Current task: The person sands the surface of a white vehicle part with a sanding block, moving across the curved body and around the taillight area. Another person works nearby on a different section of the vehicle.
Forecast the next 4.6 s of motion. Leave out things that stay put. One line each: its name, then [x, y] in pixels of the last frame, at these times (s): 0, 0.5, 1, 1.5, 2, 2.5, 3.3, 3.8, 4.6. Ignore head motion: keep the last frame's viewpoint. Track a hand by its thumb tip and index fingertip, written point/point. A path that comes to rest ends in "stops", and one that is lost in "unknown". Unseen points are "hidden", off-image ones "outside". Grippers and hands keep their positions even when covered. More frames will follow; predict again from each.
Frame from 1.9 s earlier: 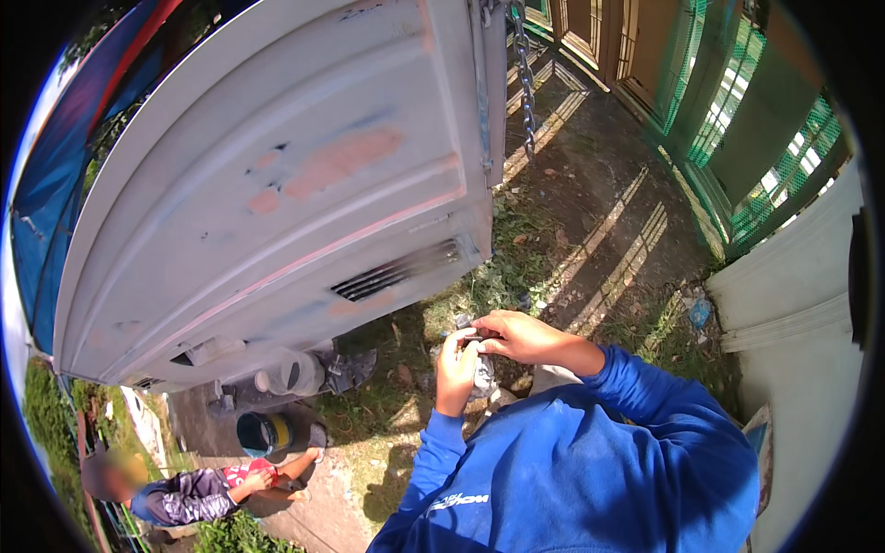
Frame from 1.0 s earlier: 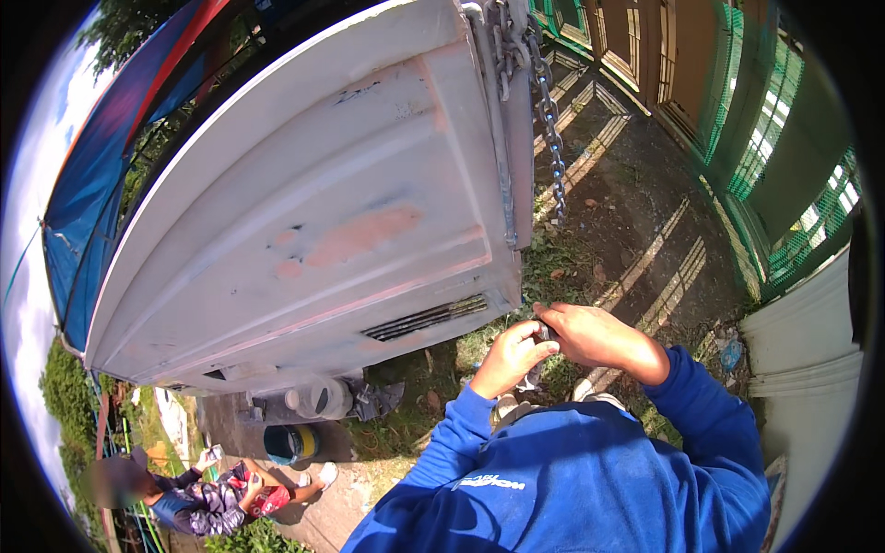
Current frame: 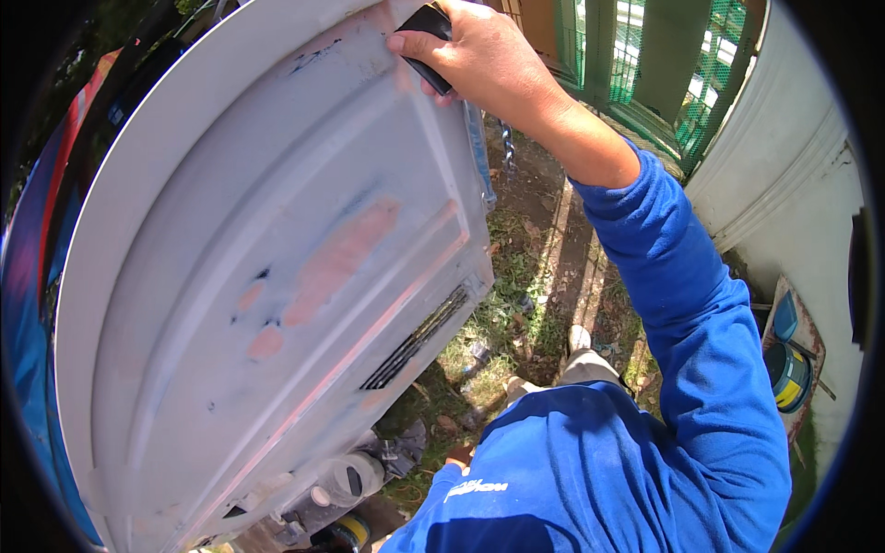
folded dark sandpaper: [427, 41] [428, 34] [429, 36] [421, 40] [443, 12] [410, 32] [381, 19] outside [561, 265]
crumpled white rag: hidden hidden hidden hidden hidden hidden hidden [548, 463] [368, 56]
left hand: [476, 449]/[474, 445] [473, 447]/[472, 440] [476, 449]/[476, 440] [477, 451]/[475, 448] [479, 450]/[478, 453] [529, 455]/[525, 452] [545, 454]/[542, 447] [530, 449]/[536, 446] [369, 101]/[396, 5]
right hand: [403, 32]/[417, 42] [399, 9]/[414, 11] outside [389, 1]/outside outside [426, 13]/outside [399, 18]/[388, 8] [408, 0]/outside [562, 273]/[564, 263]

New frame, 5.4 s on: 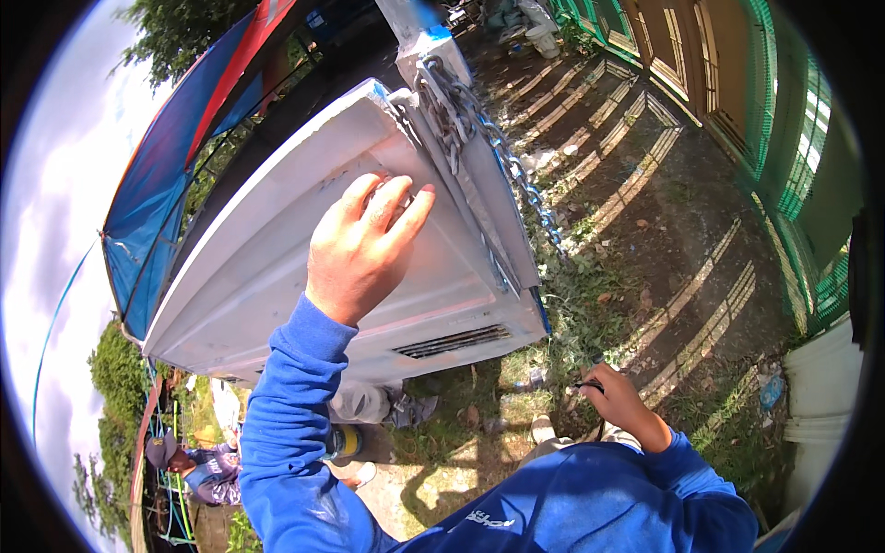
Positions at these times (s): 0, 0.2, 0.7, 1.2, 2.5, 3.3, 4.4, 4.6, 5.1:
folded dark sandpaper: [589, 386] [580, 390] [571, 386] [526, 402] [388, 382] hidden [576, 429] [566, 408] [530, 379]
crumpled white rag: [387, 198] [434, 270] [511, 390] [546, 445] [383, 490] hidden [556, 441] [556, 421] [567, 404]
left hand: [394, 232]/[428, 194] [377, 176]/[383, 90] [452, 330]/[463, 312] [542, 417]/[543, 417] [378, 481]/[385, 478] [372, 435]/[371, 430] [570, 417]/[575, 424] [560, 403]/[570, 404] [531, 377]/[537, 365]
right hand: [584, 391]/[588, 386] [576, 398]/[578, 390] [568, 371]/[568, 370] [530, 396]/[529, 384] [388, 386]/[393, 383] [373, 401]/[377, 397] [582, 428]/[585, 430] [572, 411]/[572, 414] [573, 378]/[561, 389]

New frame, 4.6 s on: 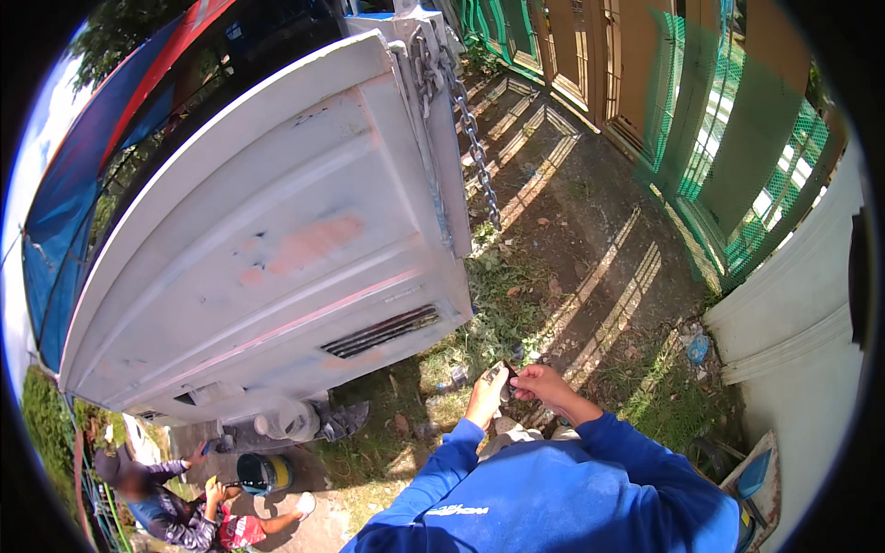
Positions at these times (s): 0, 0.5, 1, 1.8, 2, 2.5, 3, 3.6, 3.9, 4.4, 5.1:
folded dark sandpaper: [507, 376] [471, 346] [353, 107] [346, 70] [338, 65] [342, 82] [357, 89] [354, 84] [359, 99] [353, 120] [349, 115]
crumpled white rag: [502, 391] [505, 377] [609, 325] hidden hidden hidden hidden hidden hidden hidden hidden
left hand: [501, 371]/[510, 373] [472, 344]/[474, 333] [368, 101]/[348, 104] [363, 62]/[348, 74] [357, 59]/[342, 69] [358, 64]/[339, 78] [369, 69]/[351, 80] [368, 63]/[344, 78] [374, 80]/[352, 88] [371, 107]/[351, 129] [370, 102]/[351, 129]
right hand: [515, 377]/[515, 381] [505, 350]/[496, 363] [594, 312]/[597, 316] [600, 318]/[605, 313] [603, 322]/[608, 317] [612, 327]/[617, 323] [613, 331]/[619, 327] [614, 336]/[622, 329] [616, 337]/[623, 328] [616, 333]/[624, 324] [624, 338]/[630, 334]

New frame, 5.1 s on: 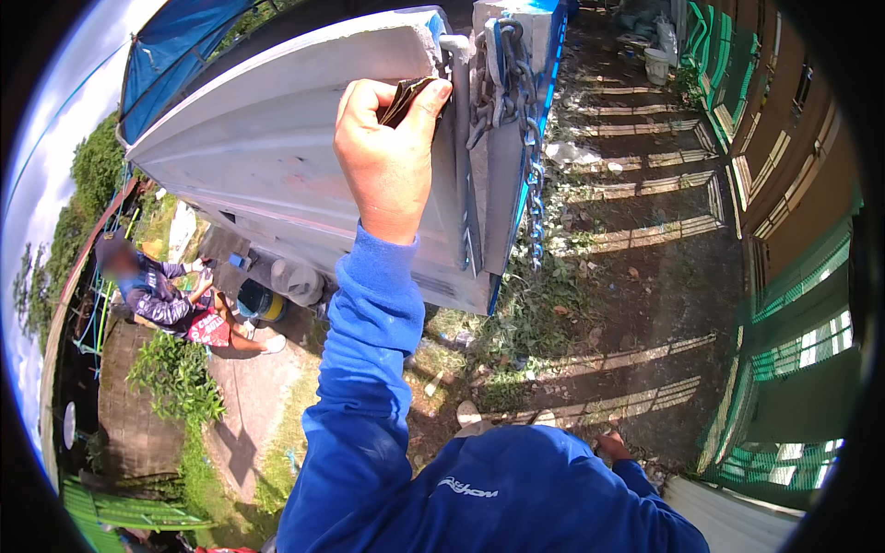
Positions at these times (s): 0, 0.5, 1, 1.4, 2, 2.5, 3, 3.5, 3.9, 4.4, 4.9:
folded dark sandpaper: [407, 100] [403, 117] [375, 92] [355, 37] [380, 124] [413, 364] [388, 406] [378, 401] [402, 388] [433, 435] [470, 372]
crumpled white rag: hidden hidden hidden hidden [579, 412] [431, 283] [319, 36] [401, 49] [430, 333] [437, 422] [383, 420]
left hand: [442, 93]/[403, 117] [437, 103]/[402, 128] [426, 87]/[383, 100] [408, 28]/[364, 45] [422, 110]/[388, 124] [422, 363]/[412, 366] [396, 402]/[388, 401] [381, 396]/[379, 397] [396, 382]/[400, 356] [431, 422]/[436, 414] [380, 405]/[385, 388]
right hand: [592, 438]/[601, 438] [590, 436]/[601, 434] [587, 435]/[595, 438] [576, 436]/[588, 432] [572, 414]/[577, 402] [467, 303]/[428, 254] [344, 73]/[308, 44] [416, 111]/[387, 45] [434, 341]/[429, 323] [436, 436]/[438, 408] [477, 374]/[480, 368]

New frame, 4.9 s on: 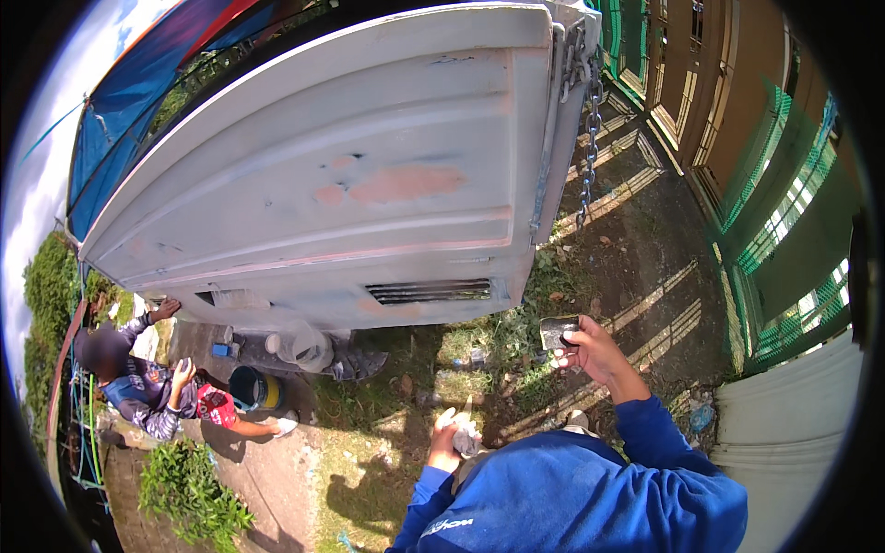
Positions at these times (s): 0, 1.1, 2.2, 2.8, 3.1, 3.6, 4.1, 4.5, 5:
folded dark sandpaper: [559, 333] [531, 22] [494, 286] [565, 394] [584, 425] [603, 458] [601, 451] [608, 446] [608, 432]
crumpled white rag: [466, 441] hidden [397, 331] [411, 19] [562, 13] [537, 29] [439, 81] [418, 86] hidden
left hand: [458, 425]/[454, 410] [412, 456]/[406, 447] [373, 317]/[404, 298] [420, 29]/[410, 1] [565, 25]/outside [521, 75]/[539, 74] [508, 114]/[554, 86] [488, 101]/[544, 72] [465, 344]/[458, 343]
right hand: [568, 330]/[565, 326] [517, 34]/outside [510, 300]/[497, 278] [610, 461]/[612, 460] [608, 432]/[611, 433] [609, 449]/[611, 451] [609, 444]/[611, 446] [613, 441]/[613, 442] [606, 425]/[607, 425]

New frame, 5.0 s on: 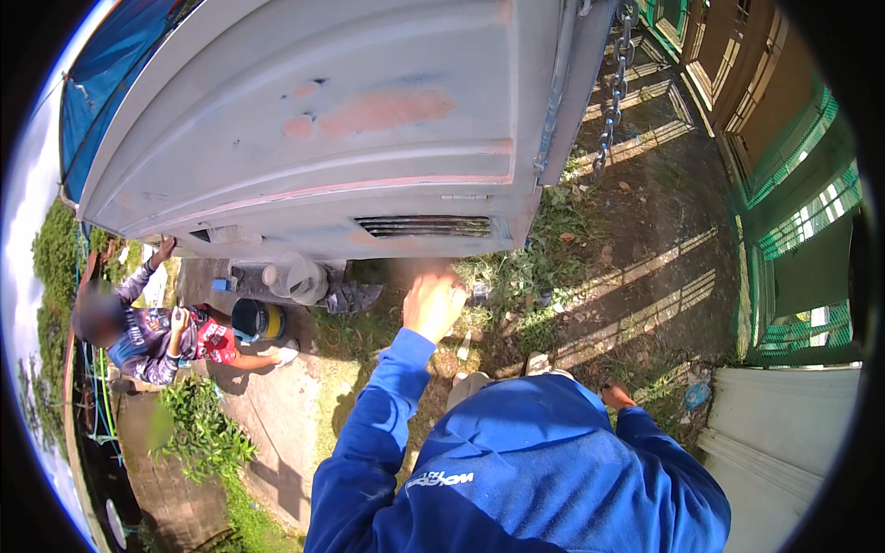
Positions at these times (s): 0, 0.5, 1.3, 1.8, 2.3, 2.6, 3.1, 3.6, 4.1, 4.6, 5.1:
folded dark sandpaper: [603, 394] [503, 330] [311, 271] [311, 271] hidden hidden hidden hidden hidden hidden hidden
black sandpaper sheet: hidden hidden [333, 300] [341, 302] [296, 275] [304, 285] [302, 292] [299, 301] [478, 325] [370, 274] [215, 209]
left hand: [457, 291]/[449, 288] [415, 468]/[417, 469] [339, 471]/[341, 469] [328, 469]/[332, 468] [334, 439]/[338, 437] [338, 455]/[342, 453] [319, 431]/[322, 427] [256, 266]/[249, 251] [271, 219]/[262, 195] [288, 221]/[283, 191] [240, 233]/[237, 210]
right hand: [602, 388]/[603, 388] [494, 322]/[498, 316] [323, 257]/[327, 254] [350, 299]/[359, 294] [306, 269]/[308, 267] [312, 286]/[315, 280] [305, 293]/[309, 287] [313, 299]/[323, 296] [493, 309]/[495, 308] [384, 260]/[383, 264] [248, 229]/[234, 215]

